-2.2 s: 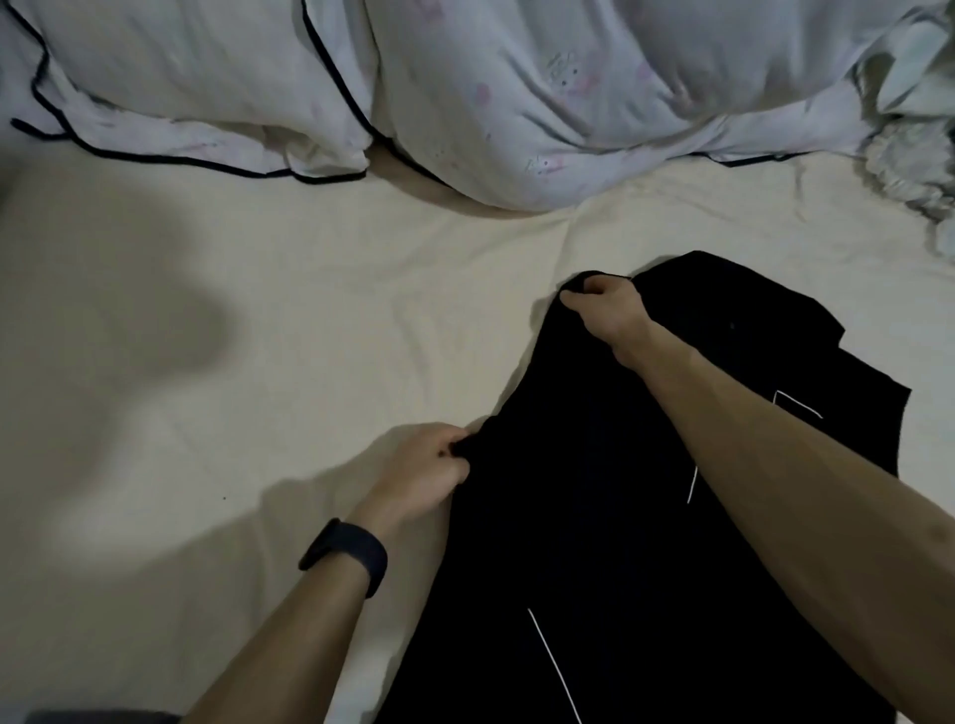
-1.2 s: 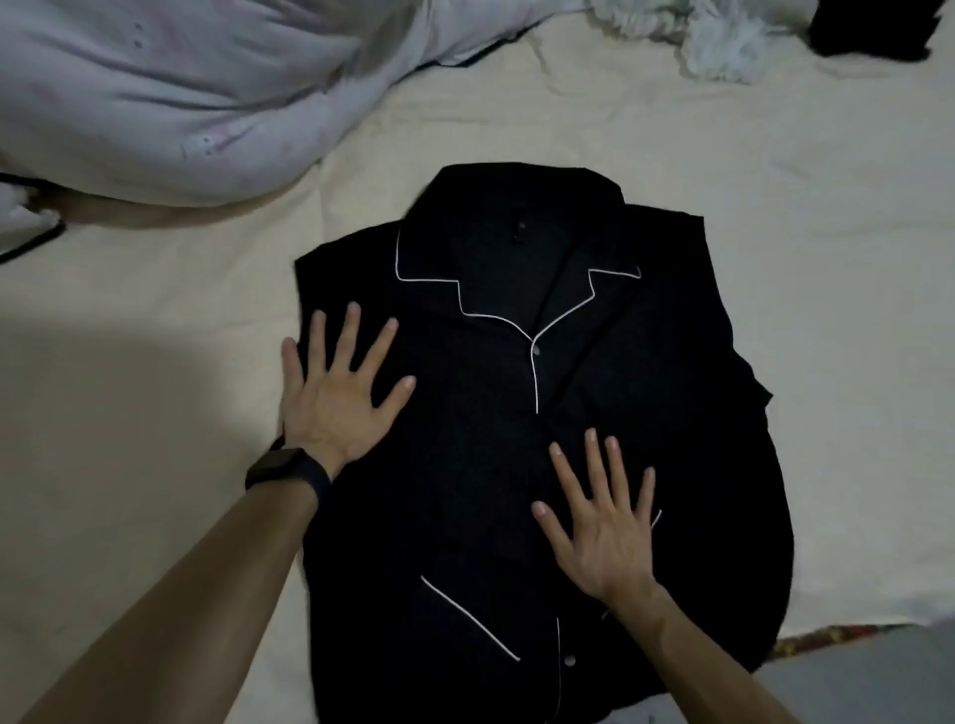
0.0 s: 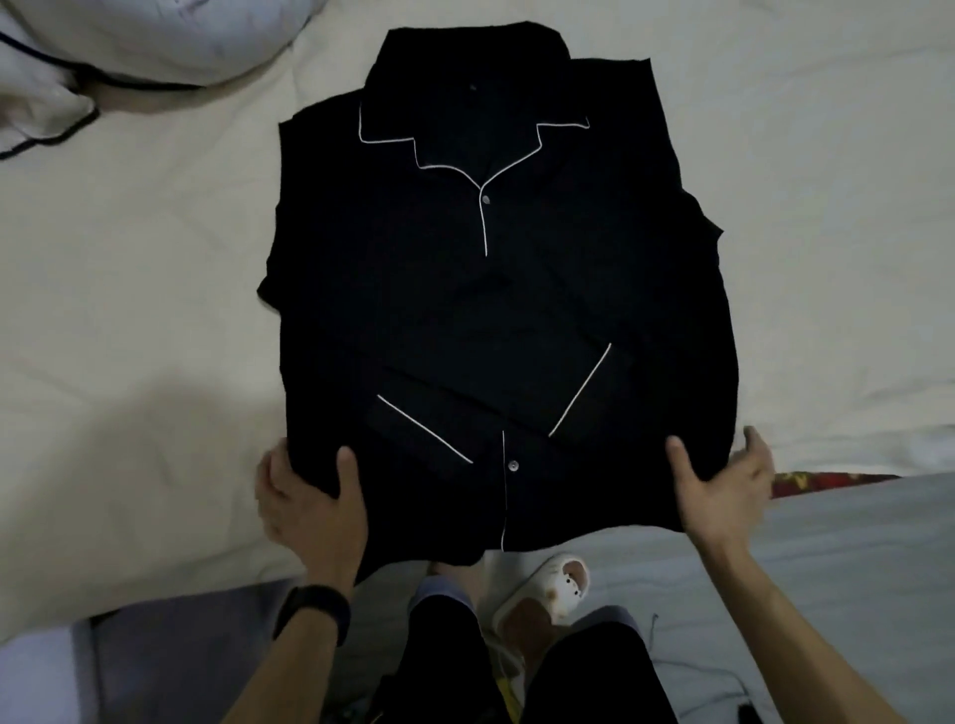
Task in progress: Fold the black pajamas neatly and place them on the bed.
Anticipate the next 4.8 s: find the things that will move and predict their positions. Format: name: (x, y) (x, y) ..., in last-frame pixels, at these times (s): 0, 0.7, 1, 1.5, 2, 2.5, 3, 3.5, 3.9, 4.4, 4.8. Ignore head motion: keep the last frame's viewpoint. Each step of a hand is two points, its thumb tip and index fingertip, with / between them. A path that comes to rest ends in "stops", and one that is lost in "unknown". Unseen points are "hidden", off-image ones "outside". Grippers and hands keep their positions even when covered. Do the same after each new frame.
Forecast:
black pajama shirt with white piping: (495, 313) (509, 332) (506, 330) (524, 401) (551, 599) (525, 486) (486, 275) (493, 284) (497, 266) (495, 261) (491, 258)
left hand: (346, 449)/(291, 444) (349, 576)/(336, 584) (338, 601)/(328, 602) (279, 685)/(259, 662) outside (127, 646)/(129, 643) (204, 127)/(221, 146) (291, 177)/(282, 200) (254, 158)/(254, 176) (422, 105)/(416, 116) (405, 99)/(386, 137)
right hand: (668, 435)/(731, 432) (704, 523)/(710, 518) (735, 553)/(728, 545) (858, 622)/(839, 615) outside outside (732, 100)/(717, 110) (658, 134)/(681, 155) (677, 85)/(674, 102) (523, 111)/(526, 112) (530, 97)/(543, 117)

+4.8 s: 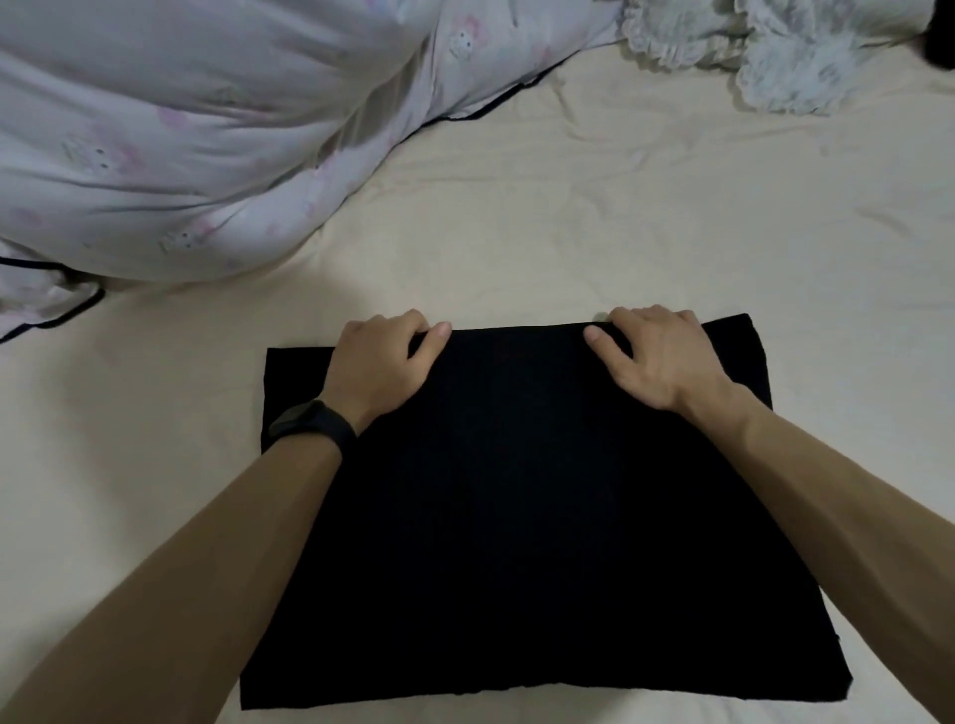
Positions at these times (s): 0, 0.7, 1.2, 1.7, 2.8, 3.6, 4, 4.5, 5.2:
black pajama shirt with white piping: (530, 508) (514, 505) (514, 505) (514, 505) (514, 505) (521, 507) (499, 523) (388, 541) (340, 552)
left hand: (443, 324)/(418, 354) (448, 489)/(434, 424) (374, 622)/(352, 554) (411, 641)/(395, 575) (808, 680)/(786, 590) (782, 704)/(763, 630) (654, 700)/(645, 640) outside/(263, 694) (229, 712)/(227, 674)
right hand: (592, 326)/(604, 327) (505, 472)/(518, 408) (448, 614)/(458, 542) (691, 645)/(708, 576) (905, 663)/(894, 589) (761, 433)/(754, 457) (734, 423)/(739, 417) (287, 453)/(321, 418) (262, 565)/(279, 527)

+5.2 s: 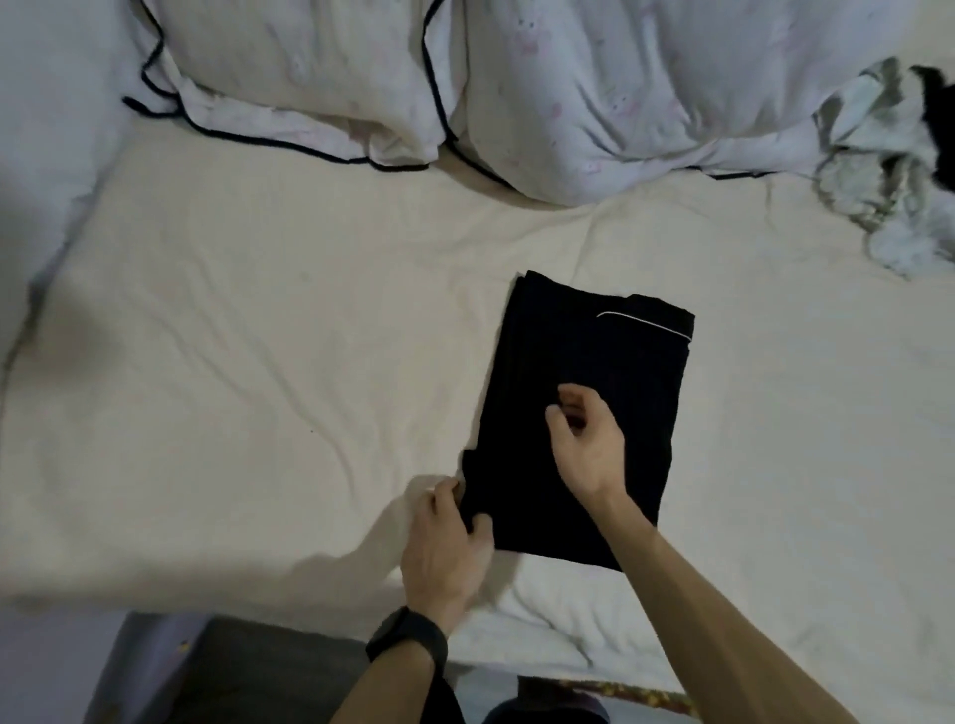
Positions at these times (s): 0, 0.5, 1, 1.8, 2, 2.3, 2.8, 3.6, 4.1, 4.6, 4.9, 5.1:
black pajama shirt with white piping: (575, 425) (575, 422) (583, 421) (571, 494) (571, 494) (571, 494) (571, 494) (567, 518) (548, 628) (561, 652) (573, 601) (560, 570)
left hand: (480, 505)/(459, 484) (498, 482)/(493, 480) (496, 493)/(493, 492) (602, 526)/(605, 471) (659, 492)/(685, 455) (654, 472)/(685, 443) (619, 463)/(644, 423) (457, 580)/(452, 580) outside (441, 689)/(452, 674) (507, 550)/(481, 576) (491, 482)/(469, 497)
right hand: (553, 407)/(559, 389) (634, 524)/(626, 525) (641, 561)/(654, 537) (665, 627)/(672, 598) (619, 552)/(649, 523) (600, 550)/(641, 525) (609, 585)/(646, 556) (624, 634)/(611, 649) outside outside (679, 617)/(670, 618) (669, 554)/(657, 575)

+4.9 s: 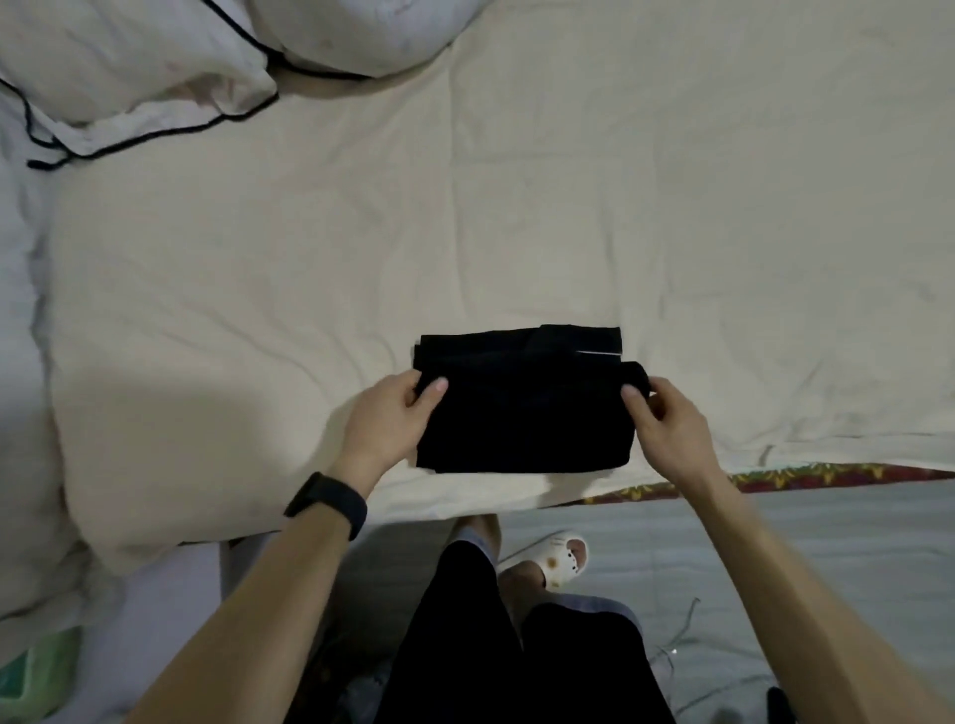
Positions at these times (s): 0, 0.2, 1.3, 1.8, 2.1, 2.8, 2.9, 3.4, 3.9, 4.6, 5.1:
black pajama shirt with white piping: (525, 406) (521, 392) (532, 384) (518, 387) (518, 387) (520, 388) (521, 388) (521, 388) (629, 320) hidden hidden
left hand: (440, 379)/(426, 408) (418, 335)/(418, 361) (459, 312)/(453, 299) (482, 366)/(466, 322) (453, 367)/(437, 330) (434, 356)/(432, 362) (433, 365)/(431, 360) (438, 368)/(436, 347) (489, 263)/(483, 223) unknown
right hand: (630, 384)/(628, 391) (618, 339)/(618, 365) (614, 310)/(618, 322) (546, 366)/(563, 326) (577, 358)/(605, 326) (601, 360)/(607, 357) (603, 360)/(609, 352) (608, 367)/(613, 344) (797, 322)/(831, 275) unknown

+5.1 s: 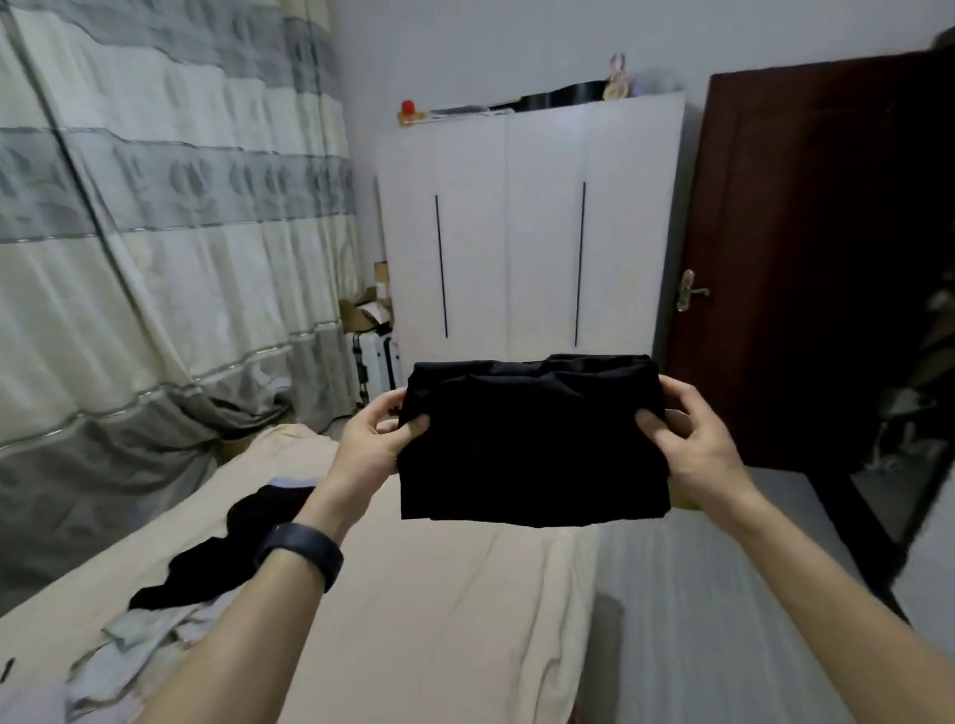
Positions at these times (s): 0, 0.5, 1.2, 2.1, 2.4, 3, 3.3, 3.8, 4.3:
black pajama shirt with white piping: (533, 440) (646, 361) (643, 292) (610, 370) (586, 395) (514, 391) (485, 393) (436, 434) (425, 482)
left hand: (425, 419)/(423, 395) (572, 335)/(566, 319) (595, 272)/(594, 262) (580, 351)/(576, 351) (559, 380)/(554, 384) (501, 380)/(497, 383) (482, 385)/(479, 388) (449, 431)/(449, 434) (444, 467)/(448, 477)
right hand: (638, 410)/(642, 379) (729, 331)/(740, 306) (698, 270)/(703, 253) (639, 340)/(636, 336) (604, 361)/(600, 358) (519, 356)/(513, 356) (480, 358)/(475, 358) (414, 402)/(407, 408) (391, 459)/(384, 469)

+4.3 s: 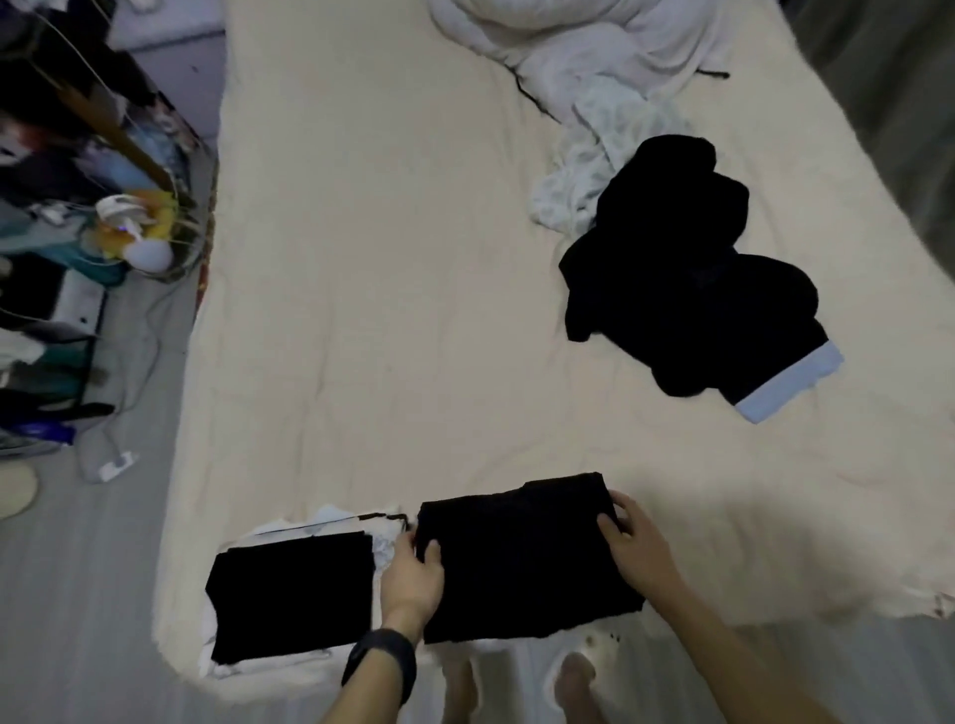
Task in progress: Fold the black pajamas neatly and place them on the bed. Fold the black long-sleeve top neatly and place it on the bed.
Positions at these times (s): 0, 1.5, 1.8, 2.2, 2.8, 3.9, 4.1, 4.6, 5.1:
left hand: (430, 539)/(420, 531) (510, 543)/(495, 493) (508, 564)/(492, 510) (514, 565)/(494, 508) (442, 551)/(424, 498) outside outside outside outside
right hand: (601, 514)/(601, 491) (534, 529)/(543, 484) (547, 538)/(560, 490) (547, 536)/(577, 487) (534, 553)/(522, 514) unknown

